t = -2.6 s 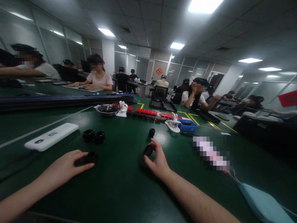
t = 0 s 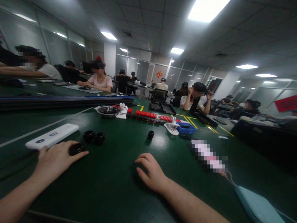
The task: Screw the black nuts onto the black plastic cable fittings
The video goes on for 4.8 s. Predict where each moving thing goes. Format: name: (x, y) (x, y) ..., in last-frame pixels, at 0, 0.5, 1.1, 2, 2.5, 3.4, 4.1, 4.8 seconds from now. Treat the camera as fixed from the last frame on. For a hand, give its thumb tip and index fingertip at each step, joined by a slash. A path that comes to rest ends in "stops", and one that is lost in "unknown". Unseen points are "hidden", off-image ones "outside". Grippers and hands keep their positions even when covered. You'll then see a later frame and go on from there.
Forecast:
black plastic cable fitting: (150, 134) (150, 134) (149, 140) (142, 159) stops
left hand: (85, 150)/(76, 145) (142, 145)/(140, 131) (151, 146)/(150, 135) (144, 172)/(147, 160) (144, 171)/(147, 160) (145, 170)/(148, 160) stops
right hand: (139, 170)/(135, 163) (143, 163)/(139, 158) (151, 157)/(148, 149) (142, 166)/(142, 149) (141, 167)/(143, 153) (144, 164)/(145, 147) stops

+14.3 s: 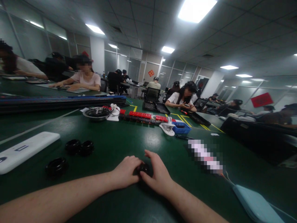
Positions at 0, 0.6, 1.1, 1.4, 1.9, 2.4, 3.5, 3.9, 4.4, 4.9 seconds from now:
left hand: (140, 177)/(145, 168) (144, 175)/(142, 171) (145, 179)/(140, 172) (143, 177)/(140, 172) (143, 178)/(140, 171) stops
right hand: (145, 173)/(144, 152) (147, 162)/(143, 163) (146, 164)/(141, 165) (140, 176)/(144, 156) (142, 174)/(143, 156) (143, 171)/(144, 156) (147, 176)/(142, 155) (145, 172)/(142, 156) stops

